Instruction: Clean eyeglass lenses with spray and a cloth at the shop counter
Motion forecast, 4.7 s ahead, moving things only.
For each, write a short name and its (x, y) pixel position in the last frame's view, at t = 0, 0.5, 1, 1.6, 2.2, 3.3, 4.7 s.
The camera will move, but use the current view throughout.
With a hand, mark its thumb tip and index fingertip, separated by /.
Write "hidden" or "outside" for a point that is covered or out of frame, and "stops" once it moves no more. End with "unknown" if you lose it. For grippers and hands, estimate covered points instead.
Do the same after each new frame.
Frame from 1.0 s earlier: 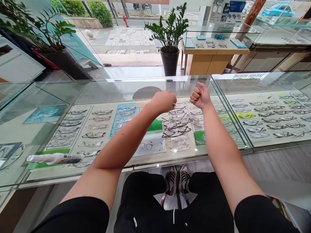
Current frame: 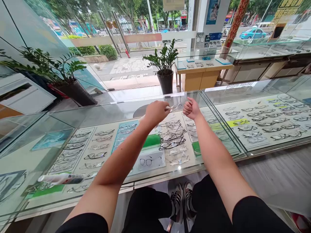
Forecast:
thin metal-rimmed eyeglasses: (175, 107) (144, 140) (148, 151) (155, 152) (155, 152) (157, 153) (156, 160)
beige cleaning cloth: (167, 108) (141, 169) (140, 177) (146, 179) (149, 181) (149, 182) (144, 187)
left hand: (167, 110)/(168, 112) (143, 138)/(144, 141) (148, 153)/(148, 148) (156, 155)/(155, 150) (154, 152)/(156, 150) (156, 156)/(158, 155) (151, 159)/(156, 155)
right hand: (186, 98)/(192, 106) (190, 98)/(196, 108) (157, 154)/(164, 154) (154, 157)/(158, 155) (155, 158)/(156, 153) (159, 153)/(161, 152) (157, 165)/(152, 152)

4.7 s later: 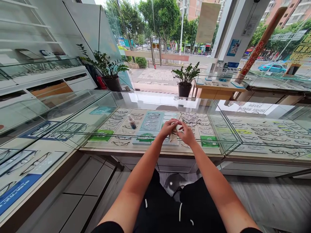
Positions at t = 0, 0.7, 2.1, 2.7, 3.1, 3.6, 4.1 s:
thin metal-rimmed eyeglasses: (179, 127) (179, 128) (181, 126) (191, 152) (194, 166) (184, 173) (188, 167)
beige cleaning cloth: (173, 134) (173, 134) (166, 130) stops
small white spray bottle: (132, 122) (132, 122) (137, 122) (151, 145) (165, 150) (176, 157) (175, 164)
left hand: (179, 122)/(180, 124) (179, 122)/(179, 124) (144, 117)/(143, 118) (144, 130)/(151, 151) (157, 137)/(168, 155) (180, 151)/(176, 159) (181, 160)/(176, 167)
right hand: (178, 132)/(177, 123) (177, 131)/(177, 124) (177, 128)/(178, 122) (193, 149)/(187, 148) (200, 156)/(191, 160) (186, 164)/(179, 167) (190, 159)/(183, 161)

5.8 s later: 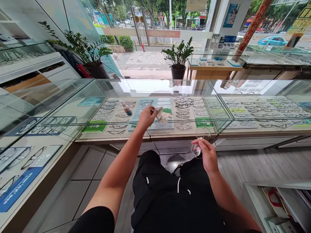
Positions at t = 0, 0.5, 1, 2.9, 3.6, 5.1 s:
thin metal-rimmed eyeglasses: (197, 147) (189, 147) (174, 151) (185, 146) (187, 148) (169, 147)
beige cleaning cloth: (160, 115) (167, 132) (172, 138) (189, 147) (189, 148) (167, 140)
left hand: (156, 112)/(155, 111) (161, 126)/(159, 126) (175, 136)/(169, 133) (188, 142)/(189, 139) (188, 142)/(189, 139) (162, 138)/(168, 138)
right hand: (199, 141)/(193, 143) (190, 141)/(184, 144) (176, 147)/(172, 152) unknown

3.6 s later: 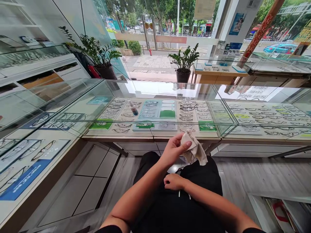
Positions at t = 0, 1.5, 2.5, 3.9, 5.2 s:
thin metal-rimmed eyeglasses: (190, 149) (173, 147) (178, 141) (177, 143) (172, 139)
beige cleaning cloth: (193, 148) (174, 140) (183, 143) (180, 144) (178, 139)
left hand: (192, 143)/(193, 140) (167, 138)/(172, 139) (179, 145)/(179, 147) (176, 146)/(178, 145) (170, 136)/(175, 142)
right hand: (166, 187)/(166, 188) (176, 153)/(177, 158) (176, 155)/(174, 150) (179, 154)/(177, 151) (176, 149)/(175, 149)

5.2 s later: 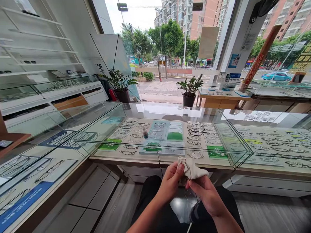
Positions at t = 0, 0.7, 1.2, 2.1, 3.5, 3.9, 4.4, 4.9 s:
thin metal-rimmed eyeglasses: (186, 170) (188, 169) (197, 169) (198, 183) (199, 186) (199, 188) (200, 187) (203, 186)
beige cleaning cloth: (192, 170) (194, 169) (189, 165) (194, 184) (194, 188) (194, 190) (195, 191) (199, 191)
left hand: (185, 166)/(189, 173) (187, 161)/(190, 168) (186, 160)/(187, 171) (196, 173)/(199, 171) (195, 175)/(196, 181) (196, 175)/(197, 182) (196, 173)/(195, 184) (203, 174)/(200, 187)
right hand: (190, 183)/(188, 181) (191, 179)/(187, 177) (204, 157)/(199, 163) (197, 166)/(193, 168) (198, 172)/(196, 177) (198, 173)/(197, 177) (200, 173)/(198, 177) (206, 174)/(203, 178)

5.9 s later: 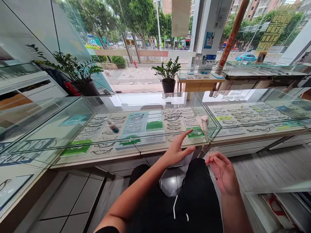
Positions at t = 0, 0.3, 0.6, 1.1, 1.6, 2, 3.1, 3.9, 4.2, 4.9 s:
thin metal-rimmed eyeglasses: (210, 164) (182, 167) (169, 173) (168, 157) (164, 157) (166, 157) (168, 156) stops
left hand: (195, 147)/(193, 130) (178, 174)/(173, 147) (167, 175)/(162, 158) (164, 160)/(154, 151) (164, 161)/(151, 153) (166, 161)/(152, 154) (167, 159)/(154, 153) (166, 157)/(155, 151) (166, 156)/(155, 150) (165, 156)/(155, 145)
right hand: (213, 157)/(211, 163) (181, 162)/(183, 169) (168, 166)/(170, 174) (179, 161)/(178, 150) (173, 163)/(175, 149) (174, 162)/(176, 148) (176, 160)/(177, 148) (175, 159)/(178, 147) (175, 158)/(178, 147) (173, 160)/(177, 147)

